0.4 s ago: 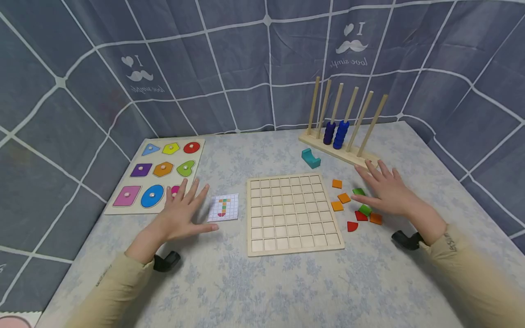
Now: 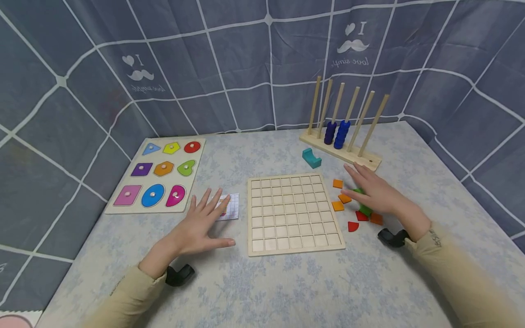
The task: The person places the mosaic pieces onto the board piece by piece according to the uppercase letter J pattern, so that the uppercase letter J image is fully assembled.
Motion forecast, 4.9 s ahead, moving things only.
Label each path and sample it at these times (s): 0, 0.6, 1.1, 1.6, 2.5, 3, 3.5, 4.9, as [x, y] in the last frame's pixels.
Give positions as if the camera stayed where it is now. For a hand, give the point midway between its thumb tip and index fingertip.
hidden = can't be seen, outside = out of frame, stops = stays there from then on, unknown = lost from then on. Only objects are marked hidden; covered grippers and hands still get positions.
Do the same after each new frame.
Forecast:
orange square tile: [338, 184] [338, 184] [338, 184] [338, 184] [340, 184] [331, 180] [292, 182] [276, 191]
left hand: [229, 219] [254, 235] [258, 248] unknown
right hand: [342, 178] [333, 173] [337, 178] [337, 182] [335, 184] [328, 180] [290, 179] [283, 175]

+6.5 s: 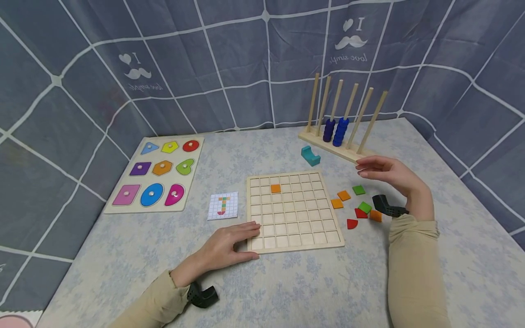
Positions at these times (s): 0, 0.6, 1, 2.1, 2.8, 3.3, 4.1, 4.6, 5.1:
green square tile: [358, 190] [358, 190] [358, 190] [358, 189] [358, 188] [354, 187] [311, 172] [289, 181] [286, 188]
right hand: [357, 169] [358, 177] [358, 182] [357, 186] [354, 187] [353, 184] [310, 167] [287, 177] [285, 185]

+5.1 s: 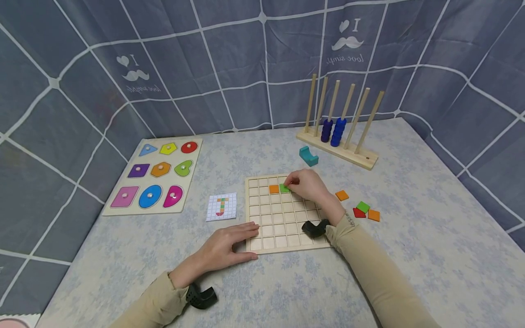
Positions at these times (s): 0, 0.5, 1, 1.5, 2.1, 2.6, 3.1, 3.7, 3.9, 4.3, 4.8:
orange square tile: [342, 195] [342, 195] [342, 195] [342, 195] [342, 195] [342, 195] [342, 195] [342, 195] [341, 195] [343, 193] [339, 185]
right hand: [284, 185] [293, 173] [319, 160] [339, 165] [341, 177] [340, 183] [339, 187] [340, 191] [339, 191] [339, 193] [339, 183]

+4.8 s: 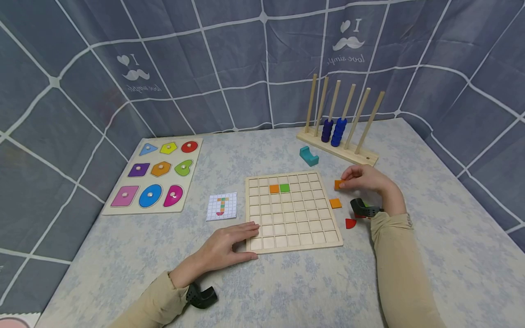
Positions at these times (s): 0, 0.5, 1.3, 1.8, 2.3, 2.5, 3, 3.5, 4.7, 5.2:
orange square tile: [339, 185] [323, 173] [295, 186] stops
right hand: [339, 183] [322, 171] [295, 182] [295, 184] [309, 175] [315, 174] [326, 182] [329, 188] [332, 197] [332, 201]

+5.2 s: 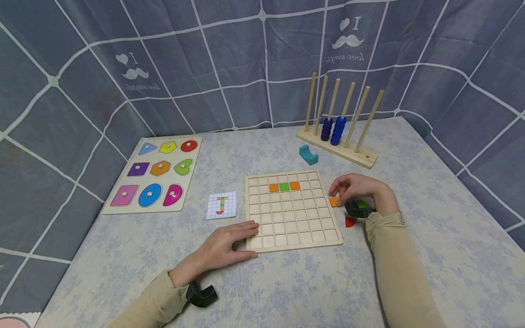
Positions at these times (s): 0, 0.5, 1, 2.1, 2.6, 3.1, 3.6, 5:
orange square tile: [335, 201] [334, 197] [321, 187] [286, 195] stops
right hand: [332, 200] [334, 196] [319, 185] [284, 188] [306, 162] [331, 168] [347, 184] [359, 202]

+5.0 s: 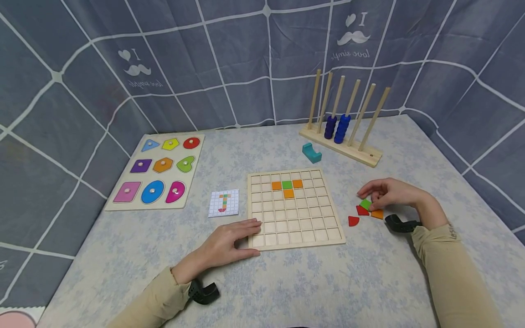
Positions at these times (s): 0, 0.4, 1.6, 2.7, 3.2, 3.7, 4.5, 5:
green square tile: [366, 204] [364, 199] [305, 196] [290, 204] stops
right hand: [362, 202] [361, 200] [304, 194] [315, 183] [353, 182] [362, 190] [366, 202] [369, 207]

